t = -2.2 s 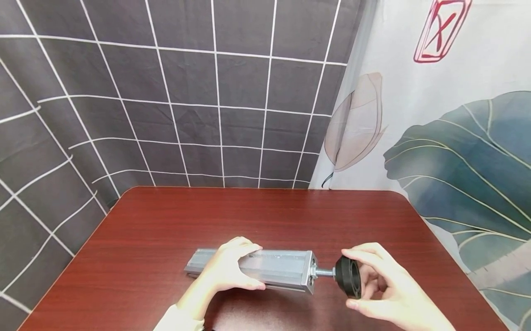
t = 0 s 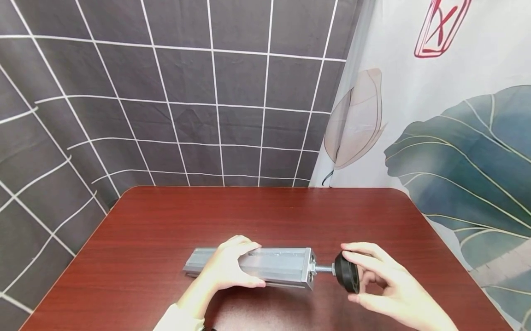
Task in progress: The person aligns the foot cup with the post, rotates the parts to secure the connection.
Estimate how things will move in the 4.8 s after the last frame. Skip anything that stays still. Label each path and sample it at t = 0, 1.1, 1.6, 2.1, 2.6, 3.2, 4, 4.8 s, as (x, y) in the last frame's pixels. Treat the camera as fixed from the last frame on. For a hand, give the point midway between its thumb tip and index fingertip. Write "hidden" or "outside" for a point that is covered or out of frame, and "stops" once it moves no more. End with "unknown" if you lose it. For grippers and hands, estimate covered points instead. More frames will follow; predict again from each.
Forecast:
black foot cup with threaded bolt: (344, 272) (345, 266) (344, 272) (343, 266) (344, 272) (346, 267) (337, 259) (331, 263)
right hand: (350, 278) (351, 267) (350, 278) (344, 267) (347, 278) (349, 271) (344, 259) (336, 261)

